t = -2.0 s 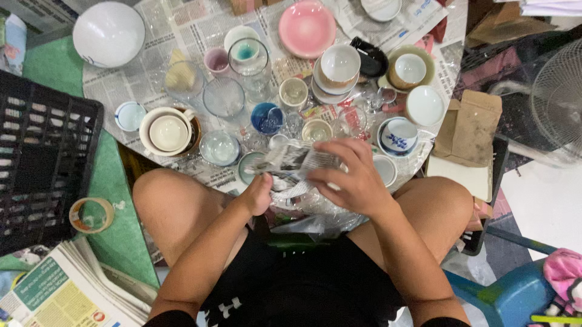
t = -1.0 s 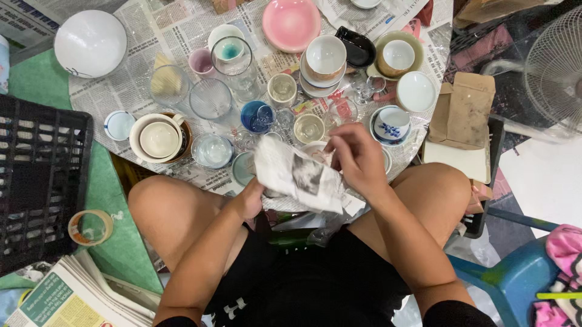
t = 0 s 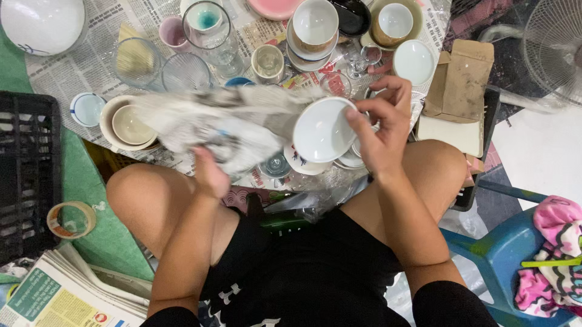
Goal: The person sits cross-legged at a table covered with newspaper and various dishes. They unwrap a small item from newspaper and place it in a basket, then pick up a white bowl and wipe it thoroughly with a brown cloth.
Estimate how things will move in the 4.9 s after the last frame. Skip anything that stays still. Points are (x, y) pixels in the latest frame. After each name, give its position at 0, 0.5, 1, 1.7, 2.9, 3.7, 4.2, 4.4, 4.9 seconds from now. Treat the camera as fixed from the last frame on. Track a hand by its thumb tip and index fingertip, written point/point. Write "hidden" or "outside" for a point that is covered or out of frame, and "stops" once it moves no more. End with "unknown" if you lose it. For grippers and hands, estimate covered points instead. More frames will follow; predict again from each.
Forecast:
newspaper sheet with a photo: (223, 127) (184, 109) (186, 107) (237, 133) (260, 141) (289, 154) (291, 143) (290, 154) (291, 154)
small white bowl: (325, 130) (312, 136) (344, 110) (416, 61) stops
left hand: (189, 146)/(219, 134) (159, 141)/(174, 111) (164, 141)/(175, 112) (214, 156)/(226, 135) (235, 156)/(253, 138) (281, 181)/(298, 168) (256, 155)/(238, 118) (271, 170)/(249, 124) (261, 167)/(239, 127)
right hand: (350, 112)/(354, 110) (329, 121)/(332, 115) (370, 104)/(374, 87) (433, 67)/(440, 63) (426, 68)/(444, 61) (325, 140)/(321, 125) (342, 141)/(333, 124) (337, 139)/(330, 130) (346, 139)/(336, 125)

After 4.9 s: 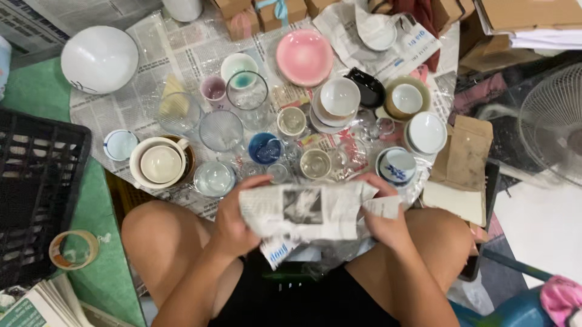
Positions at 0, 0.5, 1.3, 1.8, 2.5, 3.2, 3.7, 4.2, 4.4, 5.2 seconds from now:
newspaper sheet with a photo: (309, 213) (273, 221) (274, 206) (291, 207) (286, 214) (293, 208) (313, 190) (315, 202) (311, 188) (300, 193)
left hand: (281, 224)/(266, 185) (228, 186)/(233, 184) (217, 172)/(222, 176) (258, 215)/(257, 201) (249, 201)/(249, 191) (245, 197)/(247, 194) (259, 211)/(272, 189) (275, 211)/(276, 206) (274, 205)/(272, 193) (256, 189)/(236, 163)
right hand: (360, 203)/(352, 189) (318, 217)/(313, 200) (328, 197)/(327, 185) (338, 191)/(338, 171) (326, 204)/(326, 185) (331, 205)/(338, 191) (360, 202)/(362, 182) (358, 181)/(369, 171) (387, 184)/(372, 157) (338, 214)/(340, 175)

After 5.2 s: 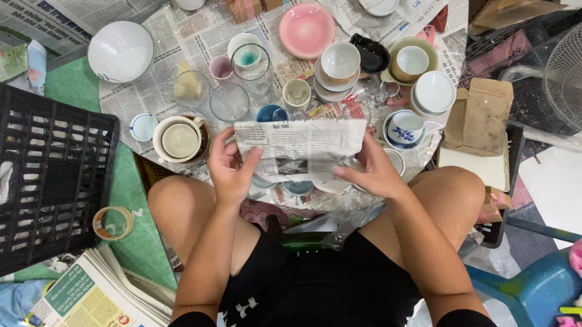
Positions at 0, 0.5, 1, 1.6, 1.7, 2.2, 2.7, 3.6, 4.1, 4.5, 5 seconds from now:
newspaper sheet with a photo: (300, 150) (301, 170) (309, 199) (309, 211) (308, 185) (299, 161) (302, 178) (294, 190) (306, 193) (299, 162) (303, 178)
left hand: (259, 149)/(239, 126) (251, 152)/(250, 147) (297, 184)/(289, 175) (299, 204)/(287, 200) (291, 188)/(280, 187) (277, 166)/(276, 163) (258, 172)/(269, 173) (278, 172)/(277, 164) (290, 185)/(288, 178) (281, 166)/(277, 160) (269, 175)/(282, 175)
right hand: (337, 166)/(338, 130) (346, 145)/(344, 144) (327, 170)/(320, 161) (325, 176)/(320, 164) (351, 169)/(338, 125) (323, 159)/(322, 156) (338, 160)/(324, 162) (313, 175)/(316, 167) (324, 165)/(318, 155) (318, 163)/(314, 156) (331, 160)/(318, 165)

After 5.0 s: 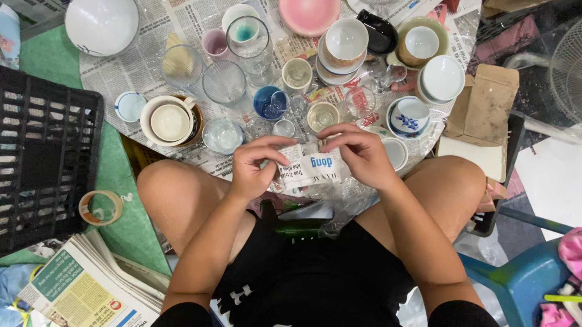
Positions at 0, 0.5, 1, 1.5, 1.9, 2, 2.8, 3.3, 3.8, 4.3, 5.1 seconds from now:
newspaper sheet with a photo: (309, 165) (307, 159) (302, 165) (308, 174) (307, 158) (307, 162) (301, 159) (295, 157) (151, 183) outside hidden
left hand: (274, 161)/(287, 162) (280, 156)/(291, 157) (292, 154)/(290, 146) (296, 169)/(297, 161) (288, 157)/(291, 146) (285, 159)/(294, 153) (291, 155)/(292, 145) (284, 164)/(285, 153) (122, 192)/(118, 174) outside outside
right hand: (339, 147)/(325, 151) (319, 155)/(319, 131) (314, 155)/(308, 146) (316, 158)/(318, 120) (319, 155)/(311, 146) (324, 158)/(311, 148) (311, 165)/(307, 143) (308, 162)/(300, 153) (242, 223)/(221, 185) (167, 281)/(134, 256) (169, 273)/(146, 255)

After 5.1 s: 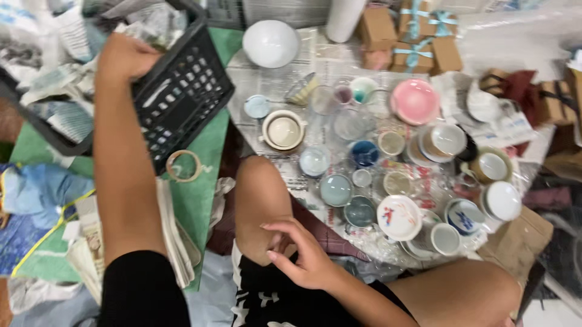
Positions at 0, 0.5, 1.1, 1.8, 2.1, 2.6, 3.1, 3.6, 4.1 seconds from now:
newspaper sheet with blue 'gia tri' headline: (482, 111) (482, 111) (482, 111) (494, 120) (503, 99) (541, 75) (379, 205) (346, 166) (362, 181)
small white bowl with blue pattern outside: (483, 104) (483, 104) (483, 104) (504, 121) (526, 100) (524, 152) (423, 272) (425, 235) (419, 231)
left hand: (168, 55)/(155, 52) (346, 138)/(364, 120) (426, 234)/(459, 235) (420, 231)/(436, 219) (419, 226)/(441, 218) (419, 178)/(390, 125) (395, 174)/(380, 135) (356, 146)/(357, 131) (368, 162)/(369, 149)
right hand: (272, 254)/(267, 229) (356, 241)/(356, 222) (522, 152)/(538, 138) (507, 124)/(503, 114) (538, 102)/(548, 96) (549, 165)/(558, 149) (459, 280)/(455, 275) (421, 256)/(424, 245) (413, 258)/(410, 241)

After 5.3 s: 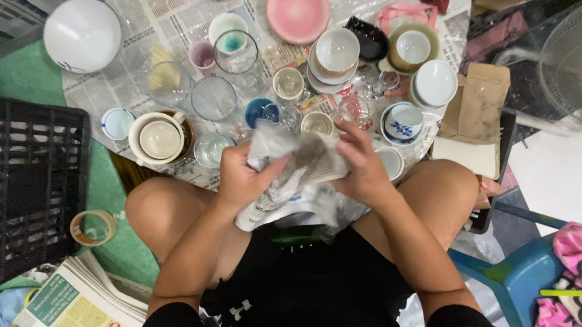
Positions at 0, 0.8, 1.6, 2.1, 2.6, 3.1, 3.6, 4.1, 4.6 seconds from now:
newspaper sheet with blue 'gia tri' headline: (293, 174) (308, 171) (298, 165) (297, 181) (288, 199) (313, 198) (296, 198) (315, 158) (320, 168)
left hand: (284, 159)/(281, 149) (262, 143)/(263, 135) (251, 159)/(251, 159) (241, 168)/(252, 133) (294, 186)/(287, 176) (280, 178)/(277, 174) (287, 175)/(277, 170) (280, 146)/(273, 142) (278, 157)/(285, 146)
right hand: (318, 175)/(337, 143) (352, 150)/(352, 146) (350, 146)/(365, 113) (351, 160)/(368, 130) (326, 170)/(327, 167) (366, 140)/(371, 148) (339, 185)/(341, 160) (327, 164)/(326, 147) (344, 149)/(342, 143)

